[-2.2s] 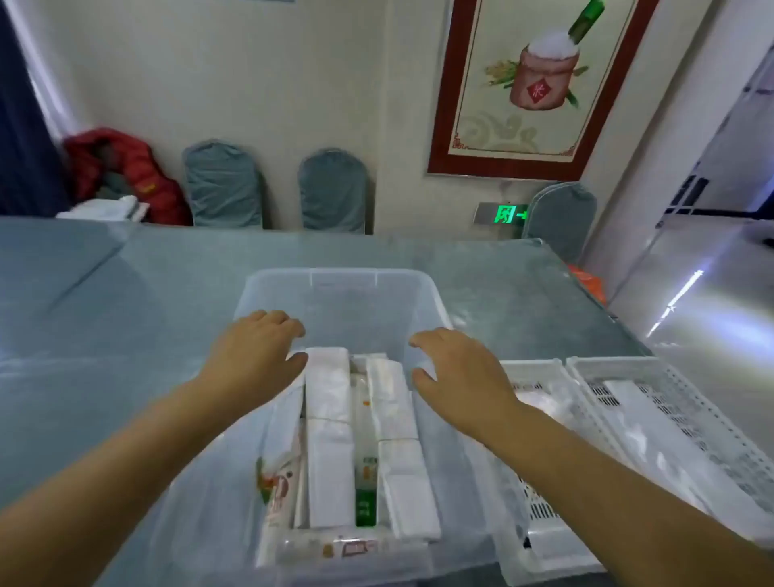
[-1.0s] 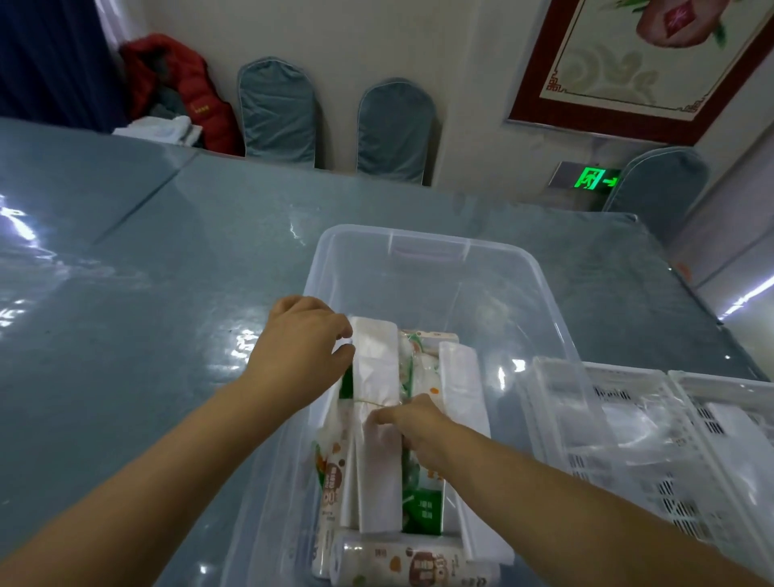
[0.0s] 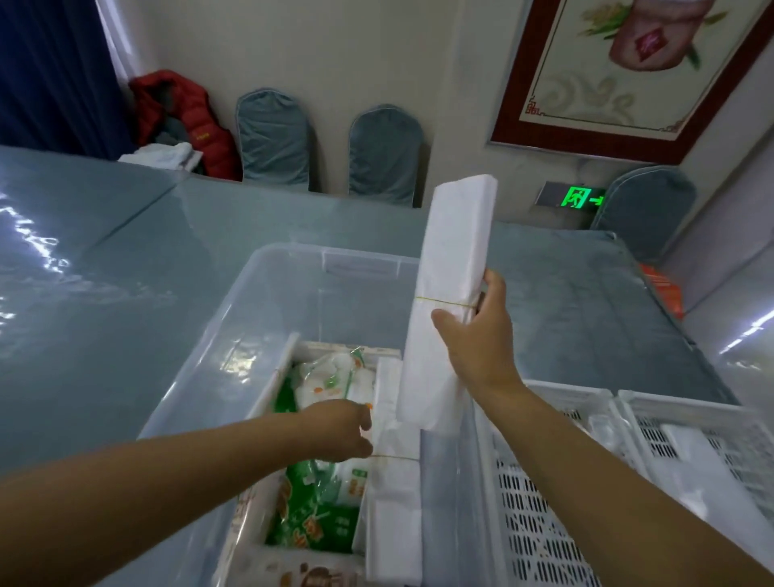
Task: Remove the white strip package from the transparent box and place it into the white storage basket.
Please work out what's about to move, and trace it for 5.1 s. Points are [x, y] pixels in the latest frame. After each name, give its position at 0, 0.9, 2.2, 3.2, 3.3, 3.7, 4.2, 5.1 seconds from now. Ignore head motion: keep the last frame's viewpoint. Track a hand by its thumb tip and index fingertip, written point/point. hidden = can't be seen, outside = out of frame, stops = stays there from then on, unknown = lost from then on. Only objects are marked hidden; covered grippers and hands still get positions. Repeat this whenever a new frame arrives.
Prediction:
white banded strip package: [447, 303] [445, 316] [643, 417] outside outside outside outside outside
white banded strip package: [394, 458] [355, 402] [568, 393] outside outside outside outside [763, 511]
flat white folded bag bundle: [720, 490] [720, 490] [720, 490] [720, 490] [743, 541] [723, 536] [741, 527] [741, 526]
left hand: [370, 445]/[367, 423] [358, 395]/[355, 377] [585, 382]/[579, 334] outside outside [762, 559]/outside [752, 529]/outside [760, 552]/outside
right hand: [435, 308]/[470, 271] [436, 316]/[471, 274] [596, 411]/[623, 375] outside outside outside outside outside

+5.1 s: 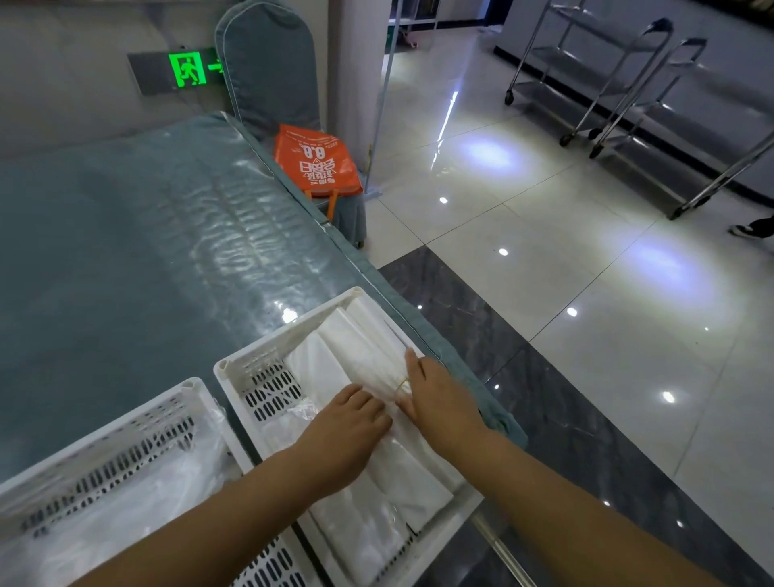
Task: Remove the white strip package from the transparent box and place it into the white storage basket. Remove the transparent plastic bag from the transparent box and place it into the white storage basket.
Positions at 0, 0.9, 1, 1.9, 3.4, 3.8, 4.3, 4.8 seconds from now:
white banded strip package: [402, 373] [410, 396] [410, 396] [410, 396] [410, 396] [410, 396] hidden hidden
flat white folded bag bundle: [366, 426] [386, 418] [392, 411] [377, 420] [391, 434] [391, 434] hidden hidden
left hand: [369, 463]/[382, 445] [368, 414]/[396, 408] [389, 389]/[412, 386] [366, 400]/[346, 384] [337, 392]/[325, 361] [228, 524]/[215, 488] unknown
right hand: [394, 393]/[410, 344] [465, 347]/[452, 343] [475, 345]/[461, 340] [420, 424]/[409, 377] [394, 398]/[393, 372] [304, 414]/[306, 418] outside unknown

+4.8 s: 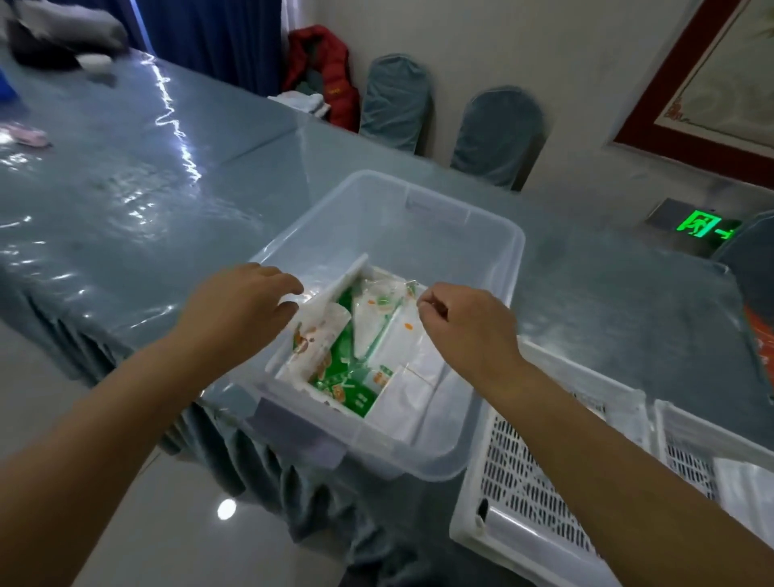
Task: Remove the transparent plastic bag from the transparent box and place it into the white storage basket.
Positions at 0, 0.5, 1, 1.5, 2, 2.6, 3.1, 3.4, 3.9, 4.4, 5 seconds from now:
banded bundle of transparent bags: [333, 290] [333, 290] [337, 290] [359, 209] [355, 200] [351, 202] [353, 196] [380, 191] [627, 343] outside outside
banded bundle of transparent bags: [414, 381] [414, 381] [414, 381] [414, 381] [414, 381] [412, 398] [402, 209] [422, 215] [663, 365] outside outside
left hand: [293, 300]/[301, 286] [289, 266]/[300, 252] [289, 281]/[294, 269] [351, 228]/[338, 225] [340, 215]/[328, 208] [339, 213]/[331, 211] [354, 203]/[345, 202] [385, 197]/[399, 205] [653, 387]/[645, 351] outside [714, 562]/outside
right hand: [431, 300]/[423, 311] [358, 262]/[357, 268] [343, 285]/[349, 283] [368, 218]/[367, 210] [392, 341]/[403, 345] [405, 352]/[412, 349] [404, 195]/[417, 179] [449, 202]/[459, 182] [694, 357]/[711, 343] outside outside

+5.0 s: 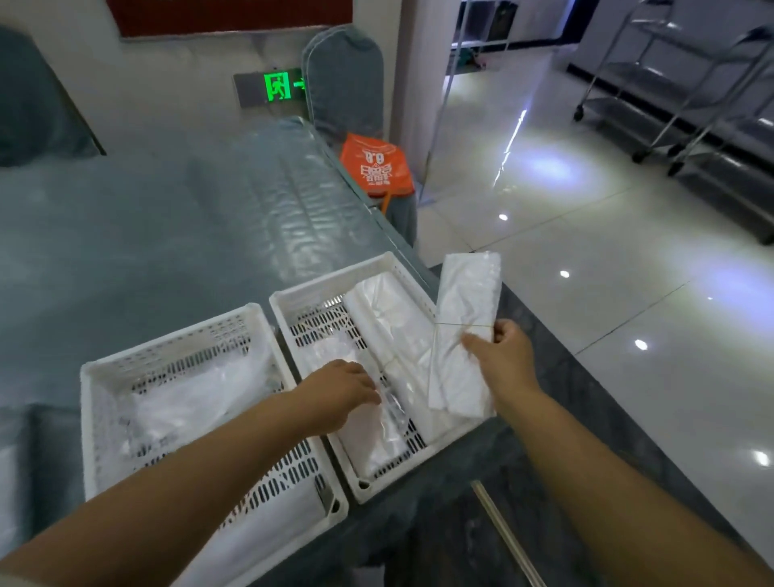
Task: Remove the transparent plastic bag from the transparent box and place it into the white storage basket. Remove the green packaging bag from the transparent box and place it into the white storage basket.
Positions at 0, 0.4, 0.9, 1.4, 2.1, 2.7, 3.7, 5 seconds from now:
banded bundle of transparent bags: [460, 333] [439, 322] [396, 345] [353, 398] [362, 398] [362, 398] hidden hidden
banded bundle of transparent bags: [466, 332] [442, 316] [400, 339] [354, 393] [363, 395] [363, 395] hidden hidden
loose folded clear plastic bag: [357, 405] [356, 399] [312, 351] [244, 358] [291, 349] [318, 367] [353, 391] [350, 409]
left hand: [350, 397]/[385, 393] [354, 389]/[380, 383] [300, 379]/[320, 370] [240, 390]/[258, 373] [305, 375]/[310, 368] [309, 397]/[312, 391] [322, 336]/[340, 319] outside
right hand: [461, 331]/[475, 325] [441, 318]/[455, 308] [399, 344]/[407, 333] [350, 394]/[353, 371] [332, 358]/[344, 354] [346, 368]/[340, 351] [376, 424]/[376, 405] [183, 340]/[193, 340]

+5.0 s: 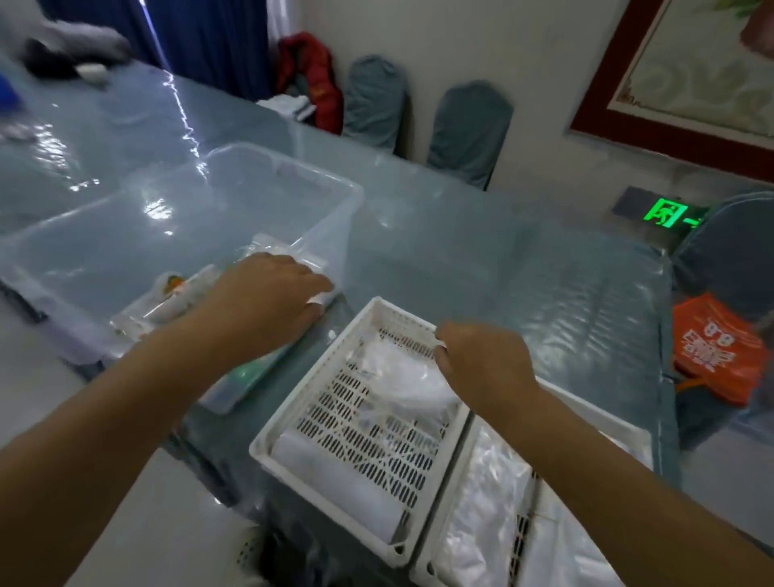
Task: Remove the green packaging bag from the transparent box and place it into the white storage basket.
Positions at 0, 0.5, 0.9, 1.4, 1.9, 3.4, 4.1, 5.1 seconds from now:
green disposable glove packet: hidden [259, 318] [259, 318] [243, 292] [156, 159] [145, 130] [149, 158] [329, 215]
green disposable glove packet: hidden [230, 273] [230, 273] [230, 273] [230, 273] [141, 171] [137, 169] [329, 214]
left hand: [322, 300]/[334, 284] [154, 214]/[173, 205] [142, 216]/[164, 214] [148, 220]/[162, 221] [137, 158]/[145, 163] [134, 165]/[150, 163] [167, 179]/[162, 157] [326, 181]/[331, 178]
right hand: [439, 340]/[441, 344] [251, 207]/[261, 219] [232, 263]/[233, 258] [240, 256]/[243, 256] [181, 129]/[181, 116] [199, 105]/[213, 108] [223, 112]/[224, 118] [345, 211]/[359, 231]

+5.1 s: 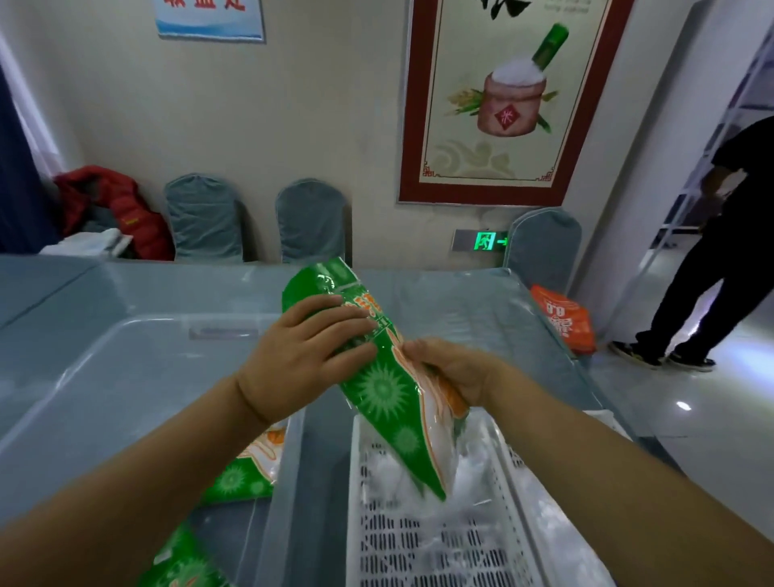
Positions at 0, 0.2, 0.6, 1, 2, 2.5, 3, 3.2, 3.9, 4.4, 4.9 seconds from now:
green disposable glove packet: [387, 375] [425, 364] [427, 373] [460, 367] [418, 451] [414, 456] [412, 464] [410, 462] [418, 473] stops
green disposable glove packet: [397, 375] [442, 363] [455, 367] [483, 359] [414, 457] [414, 456] [415, 451] [414, 450] [417, 466] stops
crumpled clear plastic gloves: [429, 484] [429, 484] [429, 484] [449, 479] [455, 560] [440, 555] [440, 555] [440, 555] [440, 555] [440, 555] hidden
left hand: [363, 342]/[376, 339] [359, 331]/[373, 307] [446, 376]/[445, 374] [452, 502]/[429, 444] [446, 510]/[429, 485] [432, 495]/[431, 477] [412, 486]/[417, 428] [416, 486]/[417, 427] [371, 385]/[368, 360] [67, 436]/[82, 407] [50, 441]/[71, 422]
right hand: [391, 362]/[375, 368] [448, 351]/[446, 342] [463, 366]/[461, 353] [484, 371]/[492, 354] [424, 443]/[407, 421] [416, 406]/[408, 403] [442, 409]/[427, 402] [447, 406]/[432, 395] [400, 361]/[387, 354] [182, 430]/[178, 417] [202, 506]/[205, 458]

